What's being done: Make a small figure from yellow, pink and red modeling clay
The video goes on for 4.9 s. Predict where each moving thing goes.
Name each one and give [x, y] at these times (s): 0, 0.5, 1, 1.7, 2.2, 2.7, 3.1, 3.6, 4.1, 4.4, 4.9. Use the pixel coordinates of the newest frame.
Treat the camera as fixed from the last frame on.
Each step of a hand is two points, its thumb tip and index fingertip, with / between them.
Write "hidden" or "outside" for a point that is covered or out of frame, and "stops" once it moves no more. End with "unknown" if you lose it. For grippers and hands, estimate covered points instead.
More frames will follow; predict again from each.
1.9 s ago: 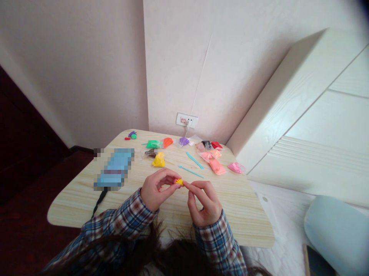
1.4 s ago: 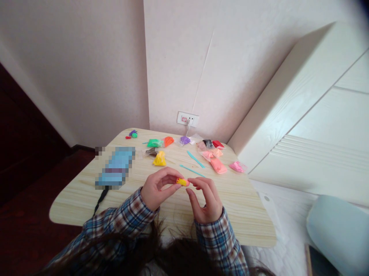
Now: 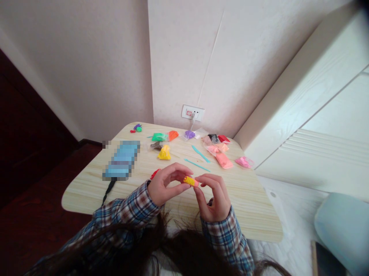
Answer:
yellow and pink clay figure: [191, 182] [192, 182] [193, 184] [193, 183] [183, 169] [183, 169] [188, 175] [190, 180] stops
left hand: [190, 187]/[191, 176] [191, 189]/[191, 179] [190, 188]/[194, 181] [190, 187]/[192, 179] [178, 171]/[183, 163] [179, 172]/[185, 167] [182, 178]/[186, 172] [187, 183]/[191, 178] [188, 183]/[192, 179] stops
right hand: [197, 187]/[196, 180] [200, 188]/[197, 181] [199, 188]/[196, 183] [200, 188]/[198, 181] [200, 181]/[197, 179] [193, 180]/[192, 179] [196, 175]/[195, 175] [198, 181]/[198, 180] [197, 182]/[196, 180] stops

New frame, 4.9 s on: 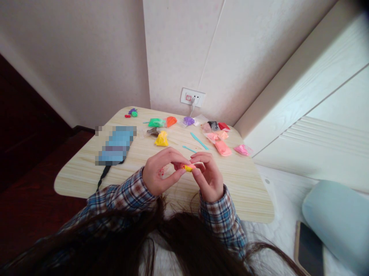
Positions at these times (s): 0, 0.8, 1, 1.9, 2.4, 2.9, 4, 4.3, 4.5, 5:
yellow and pink clay figure: [189, 167] [184, 159] [184, 159] [185, 160] [183, 161] [184, 161] [185, 165] stops
left hand: [187, 170]/[191, 167] [180, 161]/[183, 156] [180, 161]/[184, 157] [181, 161]/[184, 158] [180, 161]/[186, 158] [181, 164]/[184, 158] [184, 169]/[186, 163] stops
right hand: [193, 170]/[192, 164] [196, 166]/[193, 168] [200, 179]/[197, 181] [192, 210]/[195, 213] [219, 160]/[215, 164] [192, 158]/[192, 162] [193, 165]/[192, 159] [192, 167]/[192, 161] [191, 167]/[190, 161] [192, 164]/[188, 162]

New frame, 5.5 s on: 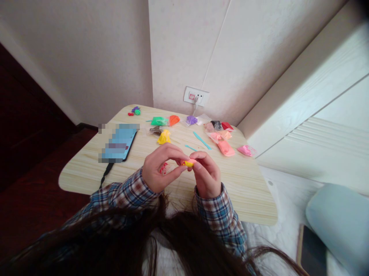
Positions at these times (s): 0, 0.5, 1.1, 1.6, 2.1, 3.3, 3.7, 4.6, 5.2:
yellow and pink clay figure: [189, 163] [190, 163] [188, 163] [188, 163] [184, 159] [182, 157] [182, 158] stops
left hand: [186, 167]/[189, 161] [187, 167]/[190, 161] [186, 166]/[189, 161] [188, 167]/[190, 161] [181, 160]/[186, 157] stops
right hand: [194, 164]/[191, 160] [195, 163]/[192, 160] [193, 164]/[191, 161] [194, 163]/[191, 162] [193, 164]/[191, 164] [189, 170]/[189, 170] [191, 167]/[190, 169] [201, 161]/[207, 153] [202, 155]/[205, 151]

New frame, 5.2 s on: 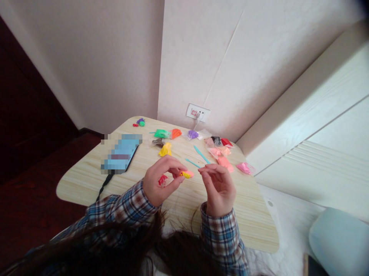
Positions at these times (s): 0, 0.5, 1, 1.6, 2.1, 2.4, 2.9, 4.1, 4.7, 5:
yellow and pink clay figure: hidden [190, 174] hidden hidden hidden [196, 181] [193, 181] hidden hidden hidden
right hand: [203, 172]/[207, 168] [202, 173]/[201, 171] [201, 176]/[200, 176] [200, 178]/[199, 177] [198, 179]/[194, 175] [197, 180]/[193, 175] [196, 181]/[192, 174] [198, 183]/[193, 171] [201, 185]/[193, 177] [204, 184]/[196, 177]

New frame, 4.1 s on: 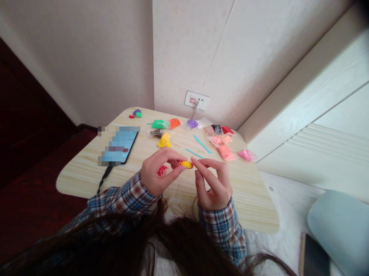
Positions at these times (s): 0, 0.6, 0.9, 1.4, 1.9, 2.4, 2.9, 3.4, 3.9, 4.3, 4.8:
bag of yellow clay: [165, 140] [165, 140] [165, 140] [165, 140] [165, 140] [165, 137] [172, 142] [176, 145] [180, 154] stops
thin teal sculpting tool: [195, 153] [195, 153] [195, 153] [195, 153] [195, 153] [195, 151] [199, 160] [202, 156] [216, 147] [205, 154] [205, 155]
left hand: [185, 166]/[187, 162] [186, 166]/[187, 162] [186, 166]/[188, 162] [183, 162]/[184, 155] [163, 155]/[166, 142] [173, 151]/[172, 145] [177, 147]/[169, 145] [182, 152]/[183, 138] [189, 166]/[189, 150] [189, 165]/[190, 156] [189, 164]/[191, 158]
right hand: [198, 172]/[192, 159] [201, 173]/[192, 165] [203, 172]/[195, 165] [192, 167]/[192, 161] [188, 168]/[189, 166] [197, 165]/[196, 158] [202, 166]/[200, 161] [204, 161]/[198, 158] [206, 159]/[197, 158] [199, 162]/[192, 160] [197, 164]/[190, 164]

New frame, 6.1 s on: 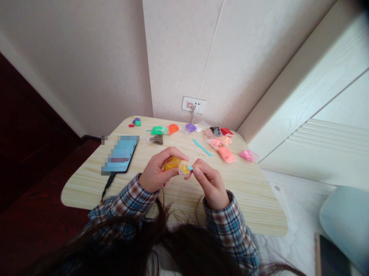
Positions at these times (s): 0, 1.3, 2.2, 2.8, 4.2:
bag of yellow clay: [175, 165] [171, 164] [161, 157] [155, 153] [155, 153]
thin teal sculpting tool: [191, 169] [222, 168] [219, 166] [209, 169] [198, 172]
left hand: [186, 170]/[186, 162] [188, 168]/[181, 156] [168, 156]/[178, 153] [191, 170]/[188, 169] [189, 170]/[187, 174]
right hand: [194, 169]/[187, 181] [205, 160]/[205, 163] [197, 164]/[203, 158] [189, 165]/[198, 157] [193, 170]/[189, 168]

